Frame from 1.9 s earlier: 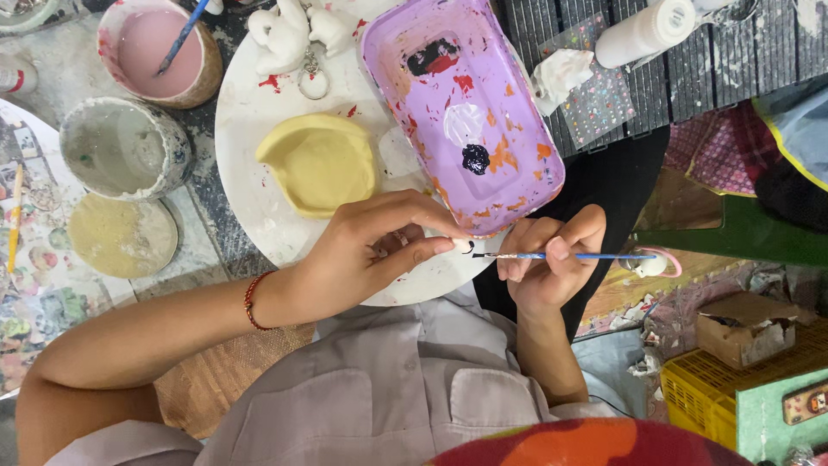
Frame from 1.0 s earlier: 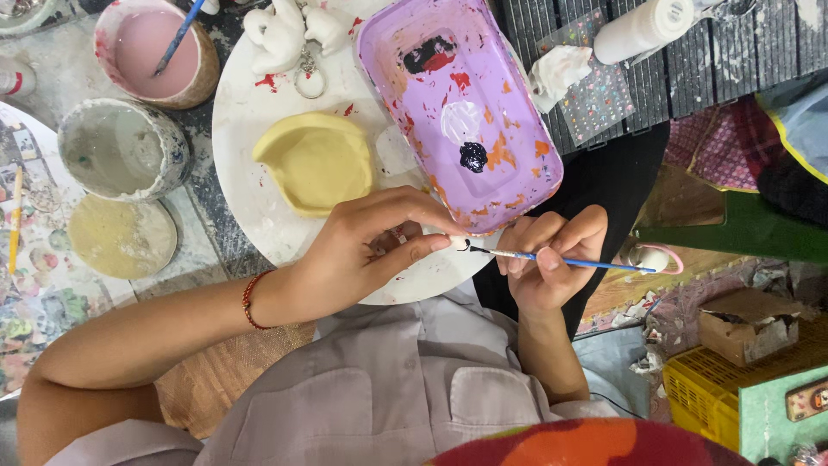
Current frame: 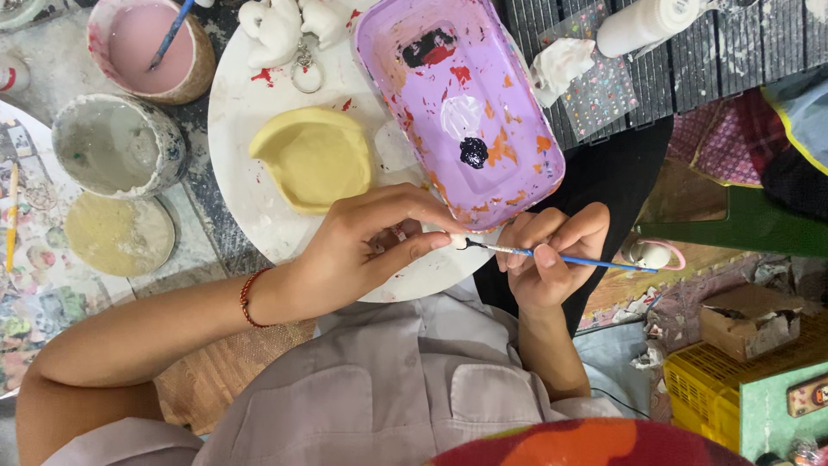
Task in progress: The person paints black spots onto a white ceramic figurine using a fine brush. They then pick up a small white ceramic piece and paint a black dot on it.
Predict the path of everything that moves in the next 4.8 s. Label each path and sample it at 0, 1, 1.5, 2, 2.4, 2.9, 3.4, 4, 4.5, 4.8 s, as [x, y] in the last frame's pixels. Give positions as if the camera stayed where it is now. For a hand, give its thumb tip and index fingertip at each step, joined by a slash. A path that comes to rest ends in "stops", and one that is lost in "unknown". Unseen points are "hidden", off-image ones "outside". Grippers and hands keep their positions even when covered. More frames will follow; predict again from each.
right hand: [546, 246]/[561, 238] [548, 248]/[566, 238] [539, 255]/[560, 243] [539, 253]/[559, 242] [540, 255]/[559, 244] [541, 253]/[560, 242] [544, 252]/[563, 241] [549, 250]/[564, 238] [551, 249]/[563, 238] [571, 241]/[569, 236]

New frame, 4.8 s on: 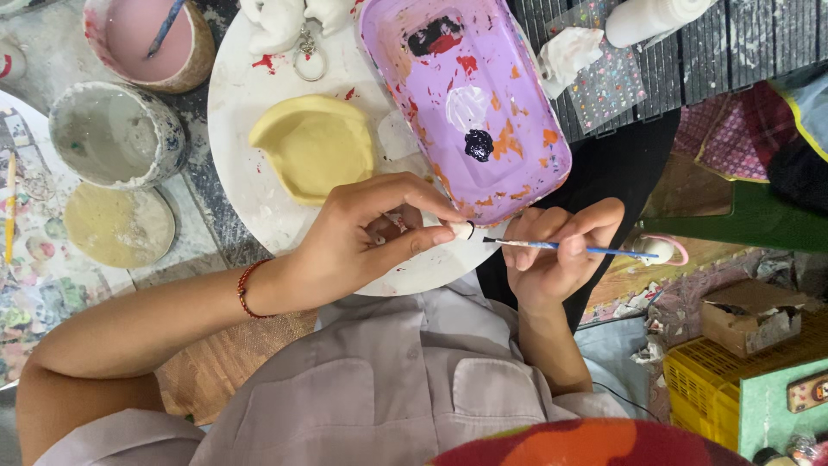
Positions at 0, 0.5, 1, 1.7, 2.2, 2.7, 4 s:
fine blue paintbrush: [571, 247] [565, 251] [559, 258] [561, 259] [563, 262] [558, 260] [570, 215]
left hand: [445, 238]/[457, 217] [444, 239]/[450, 219] [444, 240]/[446, 223] [442, 238]/[446, 221] [443, 237]/[444, 223] [444, 239]/[444, 226] [439, 234]/[439, 220]
right hand: [576, 238]/[573, 232] [547, 246]/[566, 235] [541, 251]/[558, 239] [540, 251]/[558, 239] [550, 253]/[563, 244] [544, 246]/[558, 240] [516, 161]/[532, 178]

